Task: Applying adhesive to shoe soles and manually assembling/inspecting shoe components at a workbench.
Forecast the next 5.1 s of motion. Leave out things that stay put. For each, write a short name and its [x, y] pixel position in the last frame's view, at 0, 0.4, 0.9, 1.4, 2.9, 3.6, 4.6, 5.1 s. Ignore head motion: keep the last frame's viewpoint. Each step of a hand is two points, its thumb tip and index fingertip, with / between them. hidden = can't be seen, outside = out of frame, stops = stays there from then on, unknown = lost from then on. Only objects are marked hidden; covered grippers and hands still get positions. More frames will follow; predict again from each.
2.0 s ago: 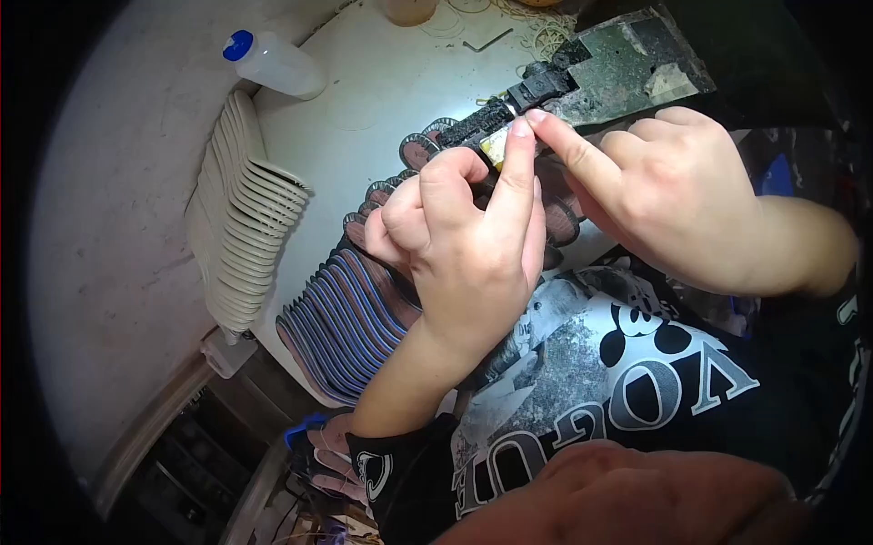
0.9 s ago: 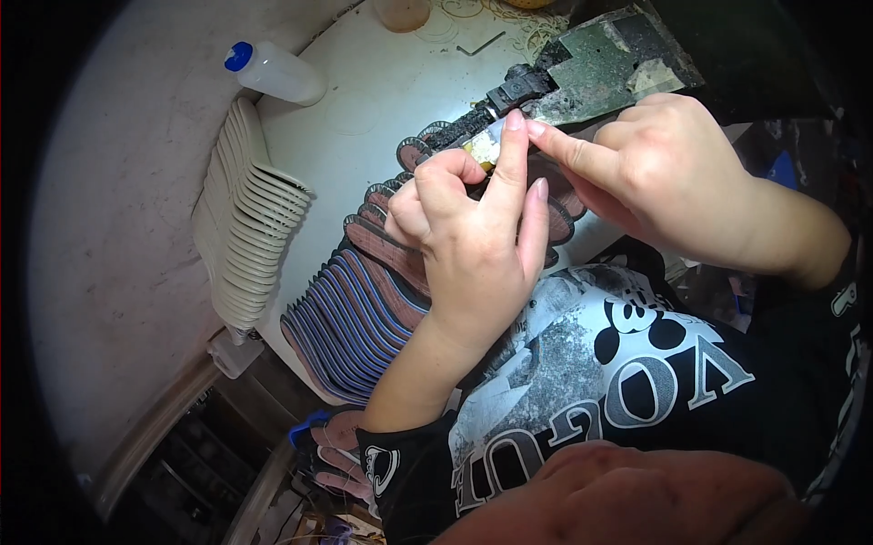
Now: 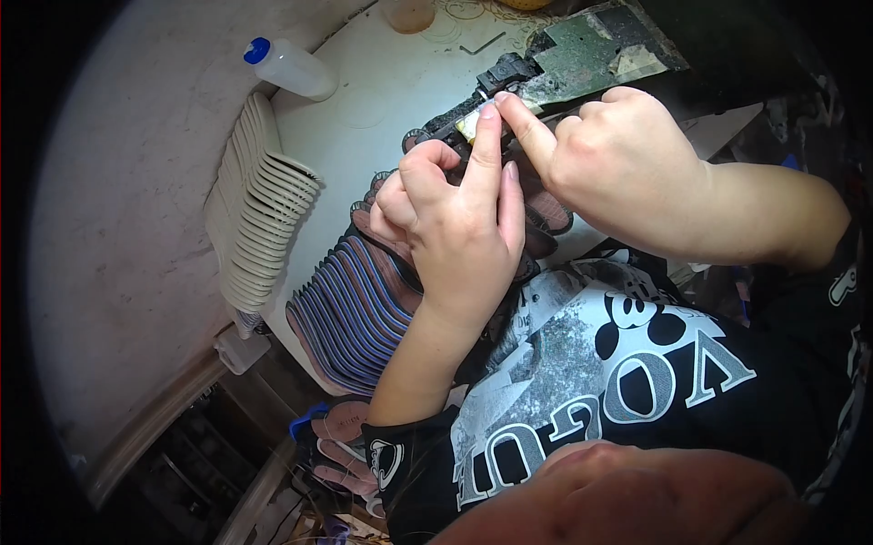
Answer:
pink insole with dark edging: hidden hidden hidden hidden hidden [439, 322] [468, 223] [444, 199]
left hand: [508, 179]/[492, 122] [482, 161]/[433, 111] [420, 225]/[361, 205] [411, 255]/[373, 241] [440, 271]/[426, 279] [391, 303]/[397, 316] [454, 192]/[448, 171] [402, 150]/[402, 146]
right hand: [560, 167]/[526, 97] [543, 161]/[489, 101] [520, 148]/[467, 101] [515, 133]/[477, 98] [472, 235]/[490, 230] [464, 281]/[452, 261] [494, 229]/[510, 244] [504, 228]/[489, 243]

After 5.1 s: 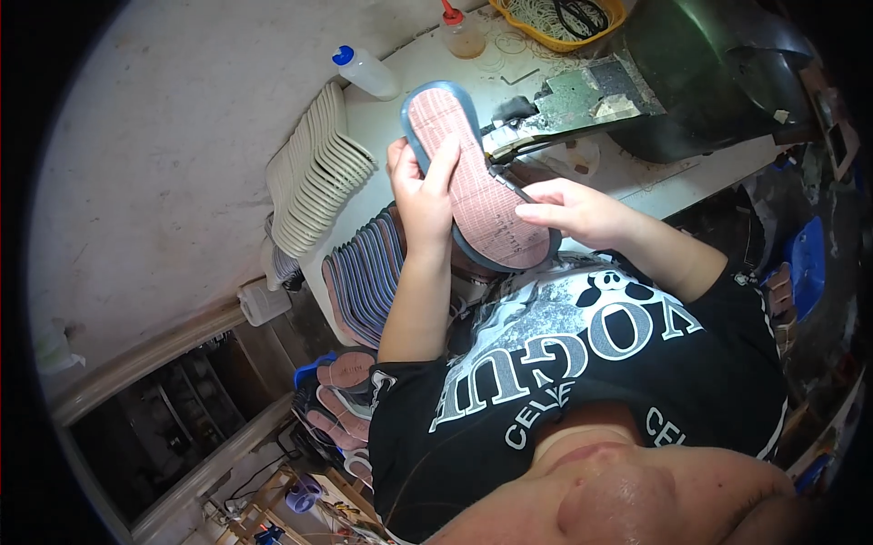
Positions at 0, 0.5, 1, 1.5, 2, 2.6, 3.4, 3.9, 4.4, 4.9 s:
pink insole with dark edging: [473, 184] [496, 175] [488, 169] [479, 173] [466, 170] [452, 176] [497, 172] [497, 147] [495, 163] [441, 198]
left hand: [447, 140]/[448, 138] [465, 119]/[462, 127] [477, 103]/[426, 71] [489, 167]/[476, 143] [475, 150]/[459, 147] [457, 123]/[446, 141] [475, 140]/[456, 169] [452, 96]/[424, 112] [510, 161]/[492, 141] [484, 149]/[462, 167]
right hand: [517, 212]/[504, 227] [540, 232]/[523, 224] [516, 210]/[497, 218] [521, 196]/[496, 205] [511, 162]/[496, 186] [478, 119]/[469, 125] [524, 222]/[523, 233] [522, 193]/[508, 210] [537, 176]/[511, 203] [504, 143]/[486, 163]

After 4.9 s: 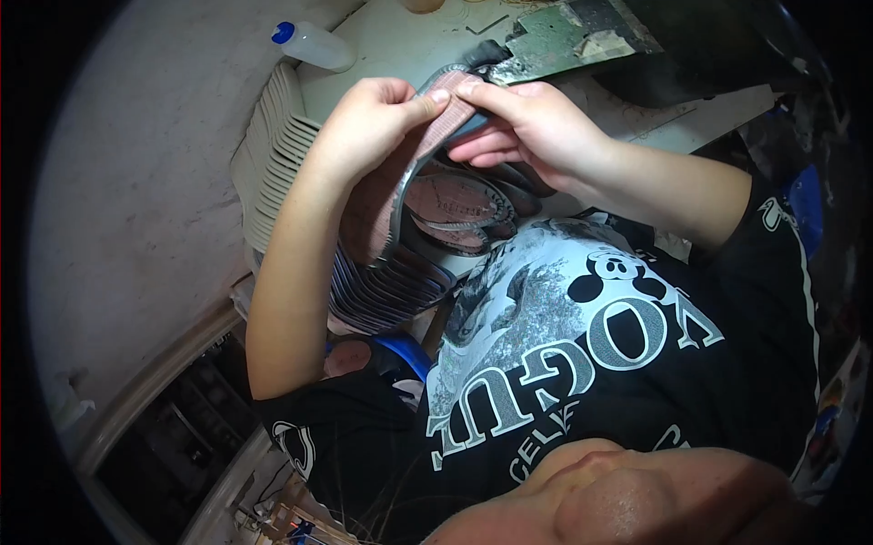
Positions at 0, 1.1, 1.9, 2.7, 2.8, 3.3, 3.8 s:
pink insole with dark edging: [406, 161] [411, 195] [413, 165] stops
pink insole with dark edging: hidden hidden [402, 215] [386, 209] [392, 216] [391, 223] [429, 181]
left hand: [446, 97]/[426, 122] [325, 117]/[362, 145] [412, 228]/[401, 236] [383, 225]/[365, 227] [369, 233]/[357, 231] [403, 240]/[357, 227] [424, 184]/[415, 144]
right hand: [467, 87]/[452, 113] [458, 240]/[459, 229] [447, 247]/[443, 235] [410, 251]/[404, 224] [430, 272]/[416, 221] [436, 259]/[437, 238] [462, 211]/[485, 218]

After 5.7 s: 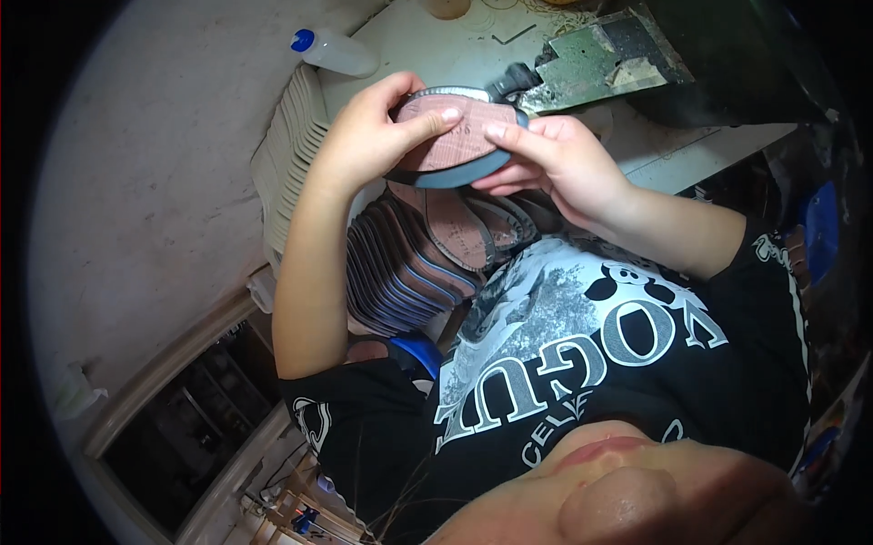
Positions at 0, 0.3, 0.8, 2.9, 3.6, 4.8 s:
pink insole with dark edging: [443, 139] [418, 145] [468, 135] [511, 155] [421, 197] [400, 197]
left hand: [460, 122]/[432, 112] [429, 101]/[408, 115] [441, 94]/[433, 124] [467, 98]/[451, 145] [385, 155]/[393, 95] [452, 168]/[433, 119]
right hand: [498, 128]/[485, 156] [457, 89]/[452, 107] [462, 119]/[465, 121] [536, 187]/[530, 182] [507, 233]/[511, 223] [470, 157]/[460, 151]

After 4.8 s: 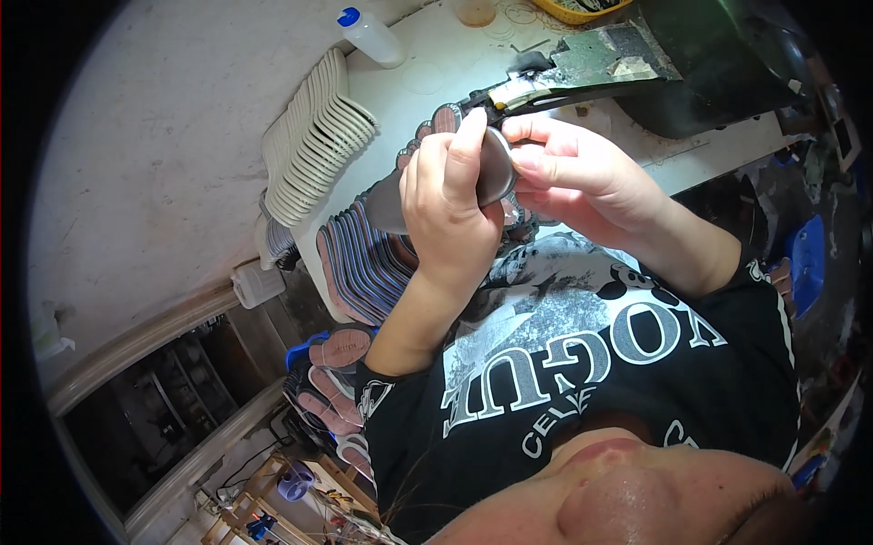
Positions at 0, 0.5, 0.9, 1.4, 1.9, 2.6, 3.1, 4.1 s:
pink insole with dark edging: [436, 184] [473, 162] [469, 107] [464, 169] [485, 204] [455, 206] [434, 237] [380, 251]
white glue bottle with blue cap: [374, 38] [374, 38] [374, 38] [374, 38] [374, 38] [374, 38] [374, 38] [395, 25]
left hand: [485, 169]/[481, 116] [477, 184]/[454, 188] [496, 97]/[483, 96] [499, 133]/[472, 150] [500, 217]/[483, 212] [543, 220]/[470, 158] [530, 237]/[454, 191] [319, 232]/[355, 214]
right hand: [520, 152]/[505, 148] [541, 153]/[534, 154] [528, 141]/[505, 160] [541, 122]/[527, 156] [521, 186]/[509, 144] [545, 174]/[518, 113] [518, 202]/[487, 182] [387, 38]/[399, 3]

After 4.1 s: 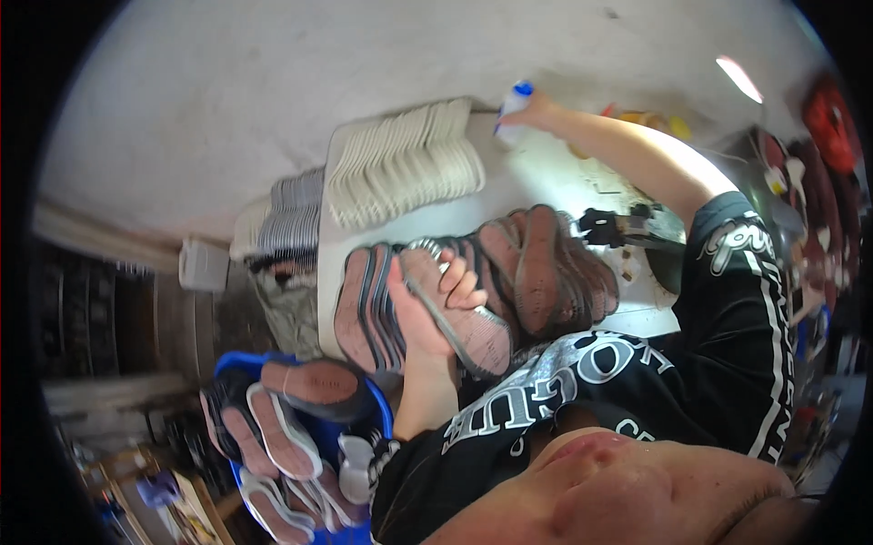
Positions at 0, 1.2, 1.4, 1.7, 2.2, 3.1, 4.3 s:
pink insole with dark edging: [450, 307] [550, 290] [550, 290] [551, 289] [554, 288] [538, 286] [603, 320]
white glue bottle with blue cap: [513, 114] [557, 161] [556, 160] [559, 158] [563, 157] [528, 126] [535, 141]
left hand: [391, 258]/[445, 261] [492, 219]/[556, 237] [490, 219]/[554, 236] [491, 218]/[556, 234] [496, 215]/[558, 234] [494, 220]/[524, 211] [611, 285]/[616, 273]
right hand: [500, 121]/[520, 96] [565, 194]/[528, 164] [565, 188]/[528, 161] [568, 186]/[532, 160] [570, 185]/[537, 158] [528, 134]/[532, 110] [630, 246]/[613, 251]

